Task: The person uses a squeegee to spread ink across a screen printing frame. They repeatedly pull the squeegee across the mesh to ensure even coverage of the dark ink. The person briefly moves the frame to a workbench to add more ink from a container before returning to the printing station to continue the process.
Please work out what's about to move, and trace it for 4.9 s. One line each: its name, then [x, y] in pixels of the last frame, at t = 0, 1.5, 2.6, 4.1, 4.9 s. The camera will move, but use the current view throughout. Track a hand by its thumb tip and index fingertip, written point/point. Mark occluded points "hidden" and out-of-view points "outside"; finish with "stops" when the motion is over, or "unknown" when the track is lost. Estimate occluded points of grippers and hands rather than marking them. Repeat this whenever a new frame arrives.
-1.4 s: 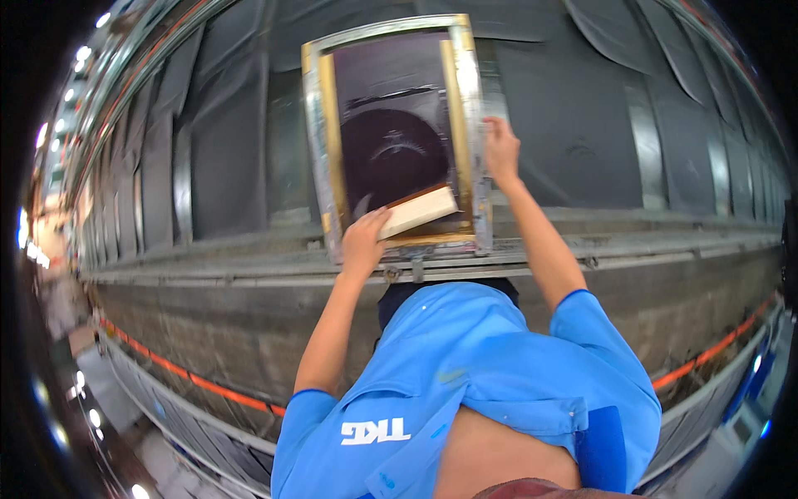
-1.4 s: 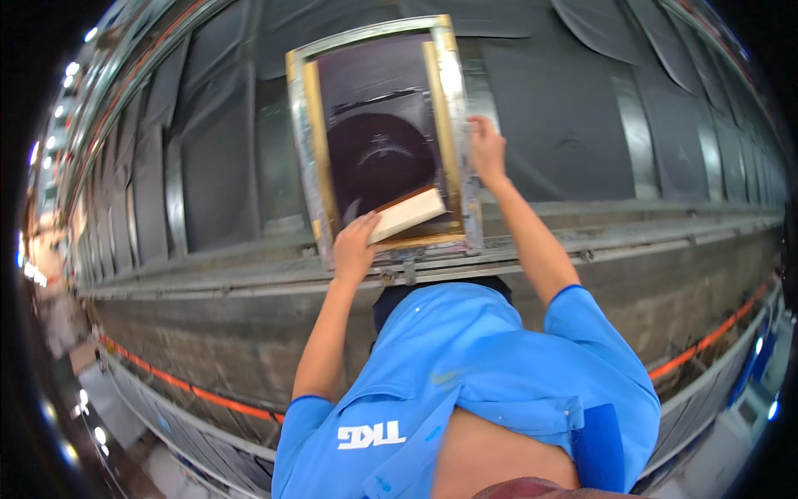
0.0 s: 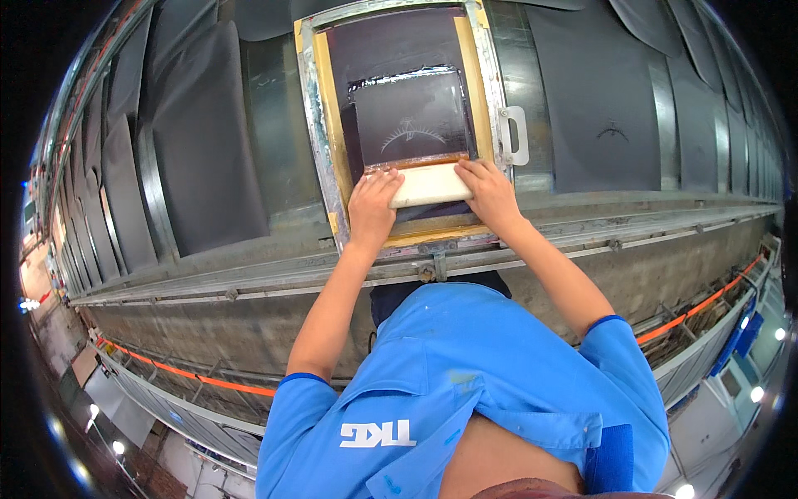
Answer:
metal screen printing frame: [407, 119] [407, 112] [210, 178] [215, 172] [218, 172]
wooden squeegee: [426, 182] [422, 151] [233, 234] [227, 190] [225, 172]
left hand: [383, 194]/[401, 174] [378, 179]/[392, 151] [216, 260]/[216, 240] [208, 204]/[213, 191] [208, 192]/[213, 175]
right hand: [471, 186]/[459, 165] [513, 87]/[513, 82] [272, 141]/[275, 134] [252, 188]/[240, 174] [271, 163]/[284, 145]

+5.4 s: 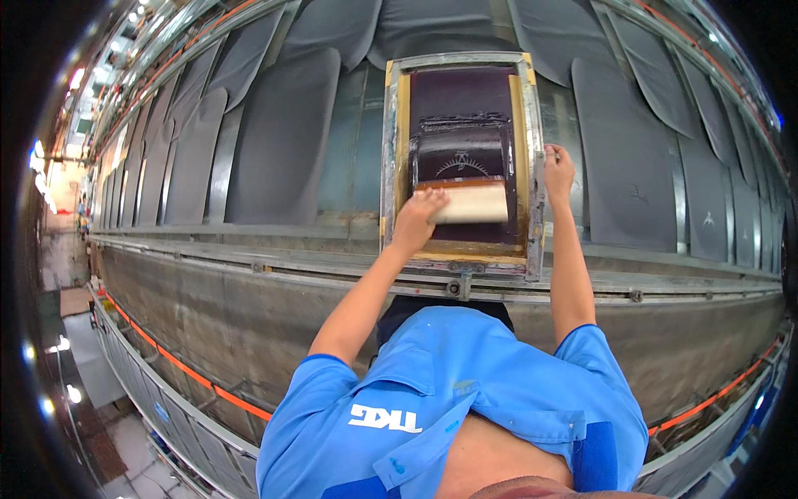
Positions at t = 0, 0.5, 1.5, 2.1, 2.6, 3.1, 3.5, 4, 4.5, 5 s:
metal screen printing frame: [461, 157] [335, 152] [286, 171] [282, 170] [282, 170] [282, 170] [293, 173] [254, 166] [201, 176] [195, 179]
wooden squeegee: [466, 202] [350, 223] [284, 242] [290, 154] [283, 179] [285, 201] [283, 215] [261, 213] [208, 212] [196, 218]
left hand: [430, 218]/[447, 196] [320, 240]/[328, 215] [262, 252]/[270, 234] [267, 160]/[276, 152] [261, 187]/[271, 177] [264, 204]/[273, 196] [266, 220]/[272, 209] [244, 223]/[248, 209] [198, 223]/[200, 212] [187, 229]/[190, 217]
right hand: [548, 148]/[547, 148] [428, 121]/[430, 119] [347, 155]/[351, 152] [310, 161]/[308, 147] [309, 184]/[300, 167] [311, 209]/[303, 191] [353, 158]/[363, 150] [311, 135]/[321, 132] [231, 160]/[236, 157] [227, 166]/[233, 163]

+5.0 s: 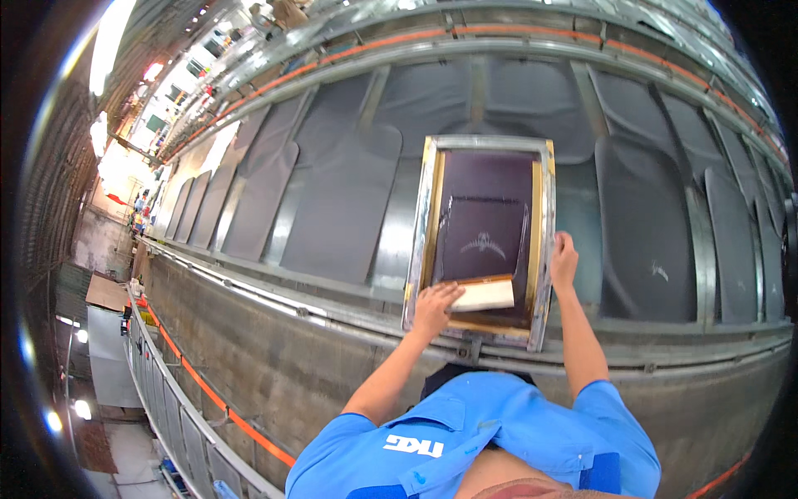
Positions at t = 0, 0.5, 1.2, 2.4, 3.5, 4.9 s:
metal screen printing frame: [481, 235] [487, 243] [484, 244] [490, 246] [360, 225] [341, 229]
wooden squeegee: [478, 294] [485, 291] [487, 282] [497, 219] [336, 259] [316, 222]
left hand: [446, 307]/[462, 290] [449, 301]/[467, 285] [456, 282]/[473, 270] [469, 225]/[481, 215] [328, 285]/[327, 265] [314, 237]/[307, 234]
right hand: [559, 235]/[557, 232] [558, 245]/[560, 242] [516, 292]/[512, 276] [563, 248]/[568, 243] [424, 219]/[428, 217] [387, 235]/[391, 230]

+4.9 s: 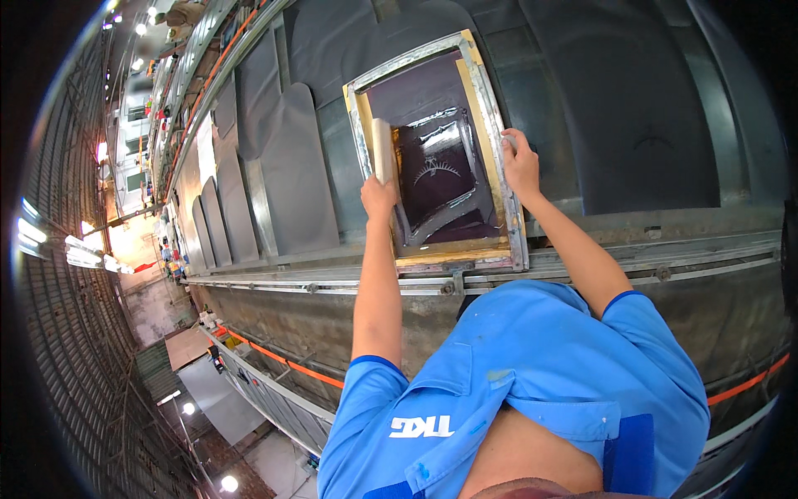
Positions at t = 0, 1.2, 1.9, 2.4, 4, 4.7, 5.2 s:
metal screen printing frame: [431, 156] [438, 156] [450, 160] [445, 167] [445, 157] [314, 197] [302, 204]
wooden squeegee: [384, 160] [426, 218] [461, 254] [446, 150] [467, 215] [358, 234] [333, 238]
left hand: [391, 179]/[379, 180] [402, 238]/[407, 223] [429, 269]/[443, 252] [415, 168]/[424, 150] [437, 227]/[444, 211] [348, 253]/[342, 235] [325, 255]/[320, 240]
right hand: [505, 142]/[505, 134] [508, 121]/[507, 117] [532, 127]/[533, 124] [463, 156]/[467, 119] [533, 133]/[540, 123] [375, 147]/[386, 139] [351, 167]/[357, 161]

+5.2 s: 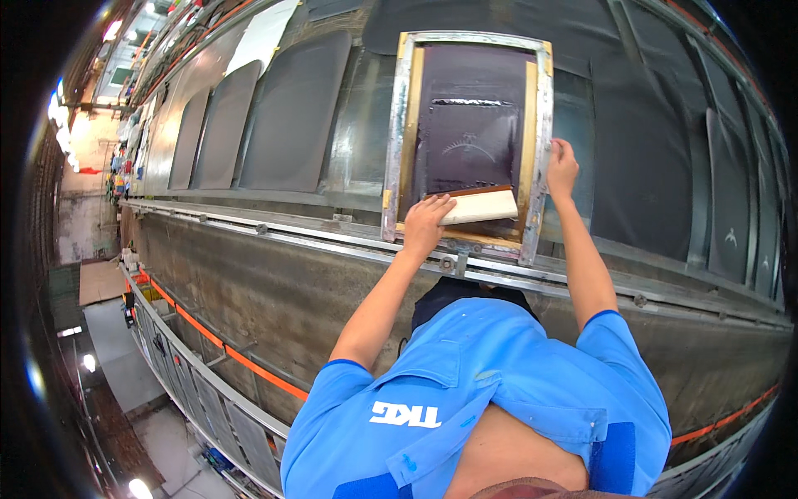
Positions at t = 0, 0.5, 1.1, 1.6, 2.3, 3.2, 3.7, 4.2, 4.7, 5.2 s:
metal screen printing frame: [470, 141] [469, 146] [465, 139] [465, 139] [465, 139] [332, 126] [306, 134] [309, 140] stops
wooden squeegee: [474, 206] [470, 211] [472, 149] [477, 121] [474, 198] [340, 182] [301, 186] [297, 208] [311, 118] [298, 172]
left hand: [440, 223]/[452, 199] [432, 218]/[449, 199] [439, 149]/[455, 138] [445, 126]/[458, 116] [437, 204]/[450, 188] [314, 200]/[322, 177] [276, 197]/[285, 179] [276, 216]/[284, 199] [291, 125]/[300, 117] [279, 174]/[288, 164]
right hand: [555, 140]/[554, 138] [548, 148]/[548, 147] [504, 161]/[500, 143] [511, 137]/[505, 119] [530, 176]/[541, 163] [400, 98]/[410, 98] [353, 124]/[359, 122] [364, 122]/[371, 122] [323, 125]/[326, 108] [322, 178]/[314, 160]

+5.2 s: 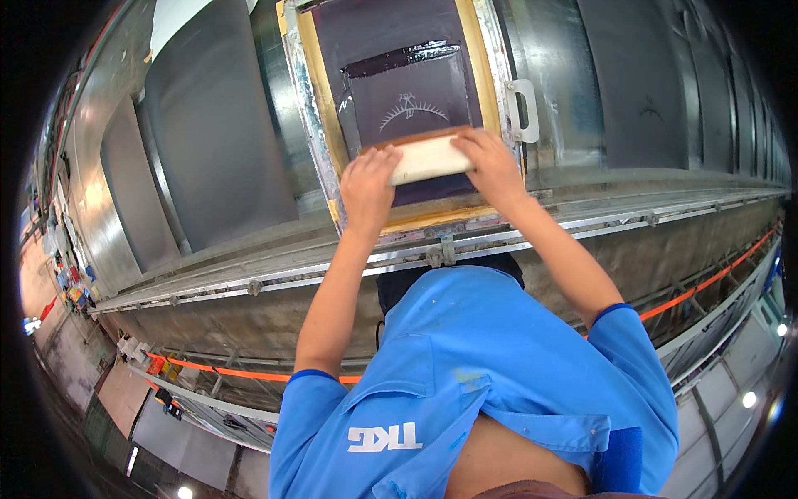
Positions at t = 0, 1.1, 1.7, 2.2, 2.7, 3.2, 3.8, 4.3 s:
metal screen printing frame: [401, 100] [402, 94] [263, 137] [221, 165] [221, 168] [221, 168] [221, 168] [215, 176]
wooden squeegee: [425, 156] [432, 165] [320, 194] [263, 219] [252, 191] [246, 184] [234, 140] [261, 208]
left hand: [378, 168]/[396, 148] [390, 182]/[402, 160] [295, 222]/[292, 200] [247, 242]/[244, 222] [229, 209]/[233, 191] [225, 198]/[230, 180] [212, 159]/[217, 142] [239, 223]/[240, 210]
right hand: [473, 156]/[456, 132] [511, 70]/[514, 63] [386, 58]/[387, 50] [305, 113]/[311, 107] [282, 132]/[291, 110] [276, 175]/[262, 165] [265, 133]/[251, 119] [290, 141]/[299, 118]

